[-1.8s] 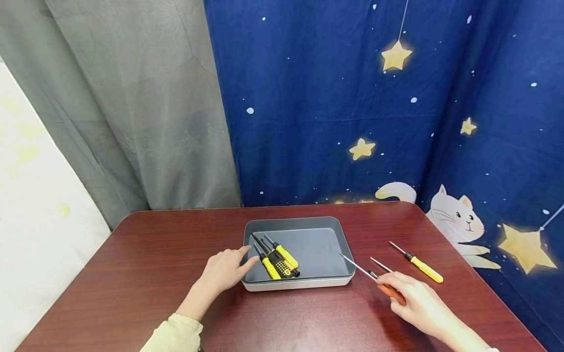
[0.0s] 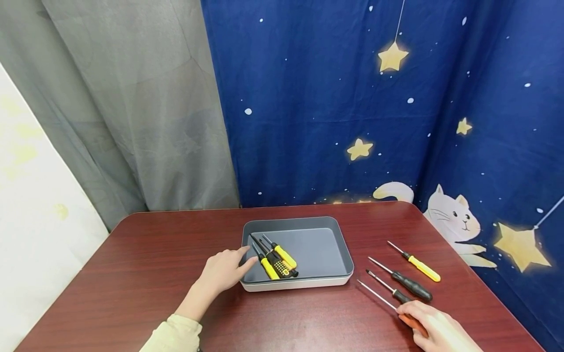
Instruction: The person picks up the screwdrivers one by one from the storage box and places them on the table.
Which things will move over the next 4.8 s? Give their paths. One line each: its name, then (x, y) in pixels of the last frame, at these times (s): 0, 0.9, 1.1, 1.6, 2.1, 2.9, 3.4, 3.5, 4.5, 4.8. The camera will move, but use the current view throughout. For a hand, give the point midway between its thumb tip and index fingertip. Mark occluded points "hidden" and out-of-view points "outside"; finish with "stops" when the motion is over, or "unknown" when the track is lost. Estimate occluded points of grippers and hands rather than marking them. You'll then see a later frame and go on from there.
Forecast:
right hand: (399, 324) (398, 331) (397, 331) (394, 330) (392, 331) (381, 300) (359, 279) (356, 277) (327, 257) (318, 254)

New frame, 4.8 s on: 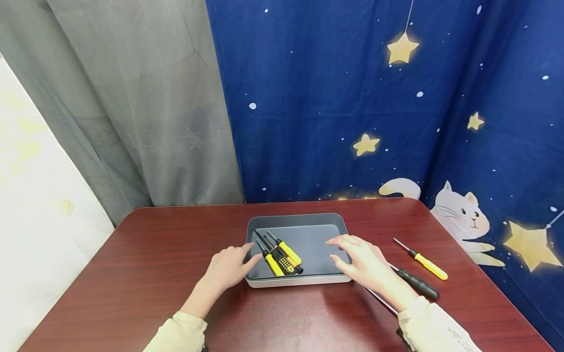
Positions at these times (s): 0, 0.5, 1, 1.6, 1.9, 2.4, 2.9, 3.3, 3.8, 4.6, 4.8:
right hand: (324, 252) (312, 249) (303, 248) (298, 248) (295, 249) (289, 248) (280, 246) stops

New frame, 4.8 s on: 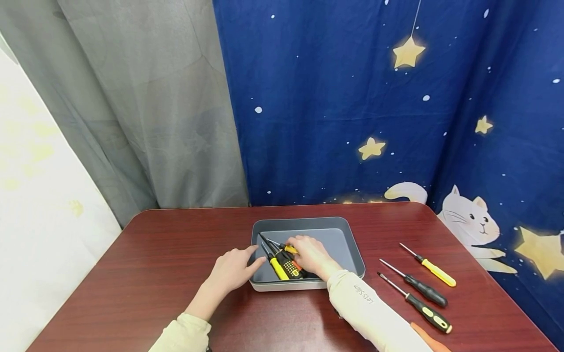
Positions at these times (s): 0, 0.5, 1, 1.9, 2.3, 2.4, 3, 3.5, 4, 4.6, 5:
yellow screwdriver with black collar: (290, 249) (292, 249) (297, 246) (301, 246) (305, 246) (306, 246) (315, 245) (324, 252) (331, 257) (336, 263) (339, 265)
right hand: (286, 251) (288, 251) (292, 248) (296, 247) (300, 247) (302, 247) (313, 248) (322, 255) (328, 260) (333, 266) (337, 268)

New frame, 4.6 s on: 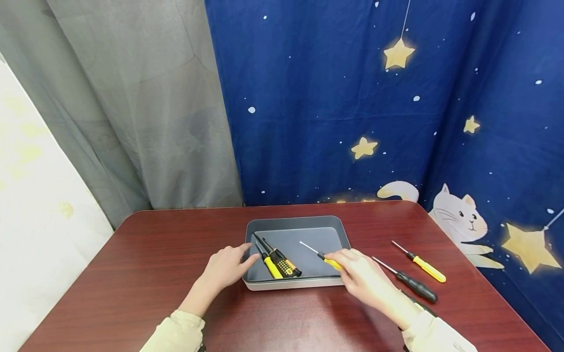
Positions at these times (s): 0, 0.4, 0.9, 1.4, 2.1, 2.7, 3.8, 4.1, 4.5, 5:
yellow screwdriver with black collar: (329, 261) (331, 263) (338, 268) (346, 273) (353, 284) (361, 294) (369, 320) (369, 321) stops
right hand: (326, 264) (330, 266) (337, 271) (343, 277) (351, 291) (360, 303) (366, 329) (367, 330) stops

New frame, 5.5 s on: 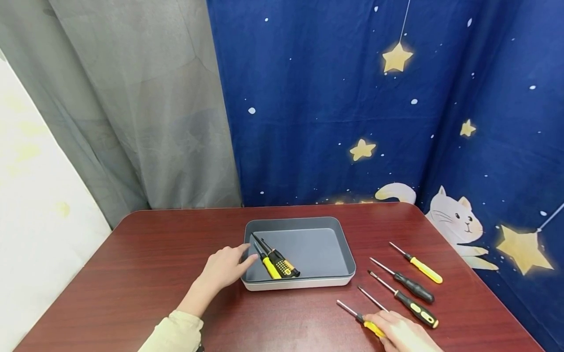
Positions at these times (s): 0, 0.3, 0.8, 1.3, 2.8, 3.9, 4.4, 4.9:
yellow screwdriver with black collar: (368, 324) (367, 322) (368, 319) (349, 309) stops
right hand: (366, 335) (366, 335) (363, 328) (350, 290) (293, 243) (280, 247) (274, 252) (274, 253)

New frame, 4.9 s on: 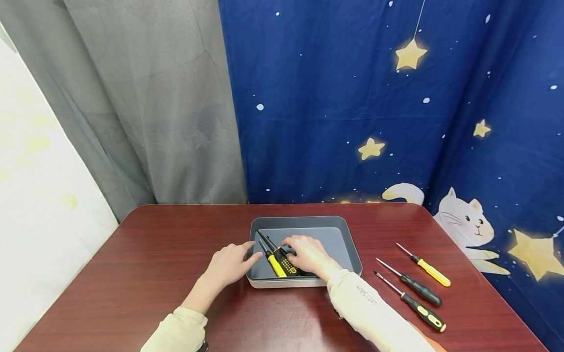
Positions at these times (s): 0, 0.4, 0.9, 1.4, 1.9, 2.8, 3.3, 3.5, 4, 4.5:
small black screwdriver with orange-red marking: (286, 253) (287, 252) (289, 251) (289, 250) (289, 249) (298, 241) (305, 240) (306, 240) (313, 241) (319, 241)
right hand: (280, 251) (282, 253) (283, 253) (285, 251) (285, 251) (294, 243) (302, 242) (304, 241) (309, 241) (315, 242)

